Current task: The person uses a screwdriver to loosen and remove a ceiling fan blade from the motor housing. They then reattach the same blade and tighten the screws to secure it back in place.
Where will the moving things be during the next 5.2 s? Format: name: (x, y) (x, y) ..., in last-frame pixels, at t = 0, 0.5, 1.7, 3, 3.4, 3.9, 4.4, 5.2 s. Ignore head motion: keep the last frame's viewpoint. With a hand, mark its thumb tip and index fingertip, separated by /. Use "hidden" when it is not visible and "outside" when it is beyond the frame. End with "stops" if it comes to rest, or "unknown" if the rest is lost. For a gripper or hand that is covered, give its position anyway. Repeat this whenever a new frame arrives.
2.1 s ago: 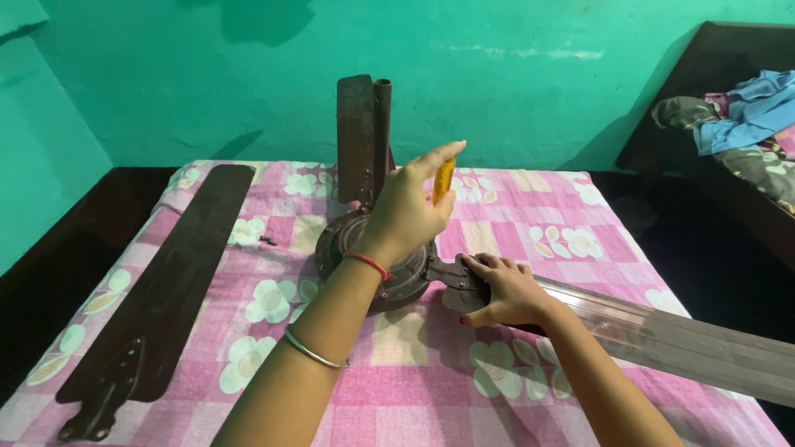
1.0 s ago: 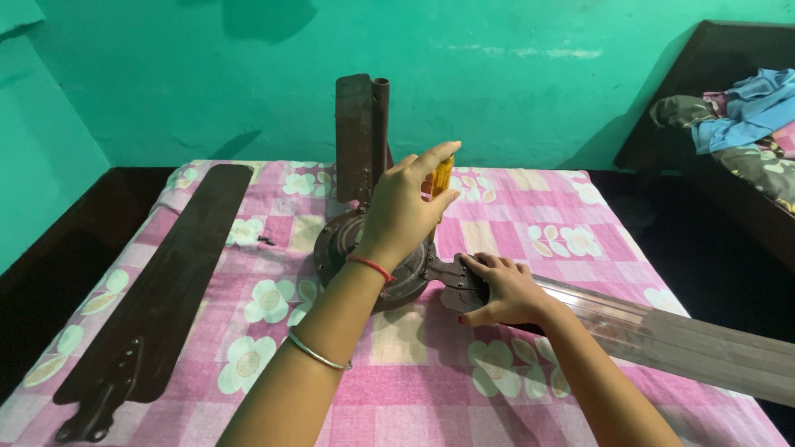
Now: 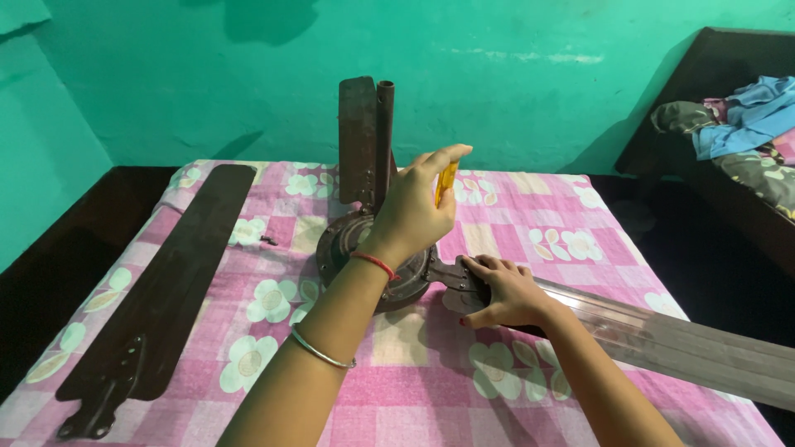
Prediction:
left hand: (448, 185)/(467, 142) (458, 188)/(453, 140) (463, 189)/(470, 141) (454, 185)/(470, 140) (464, 193)/(468, 145) (461, 188)/(470, 142) (463, 188)/(470, 139) (457, 179)/(454, 132)

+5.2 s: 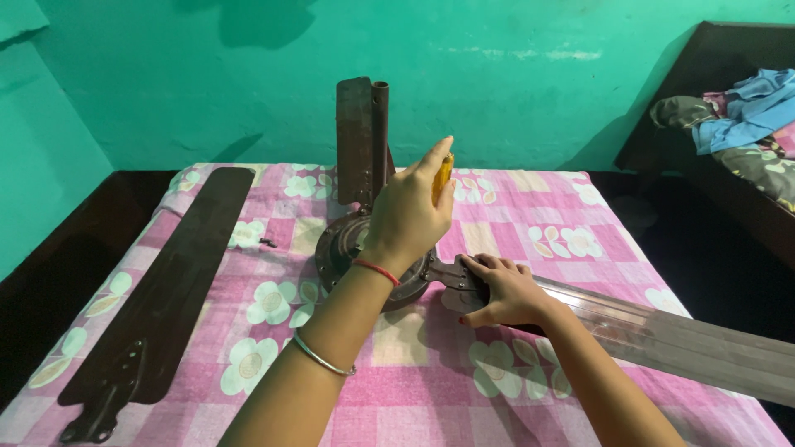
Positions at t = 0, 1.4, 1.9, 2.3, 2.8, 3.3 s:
left hand: (454, 178)/(451, 132) (461, 183)/(473, 142) (466, 190)/(468, 147) (461, 186)/(462, 140) (450, 186)/(454, 137) (458, 189)/(456, 148)

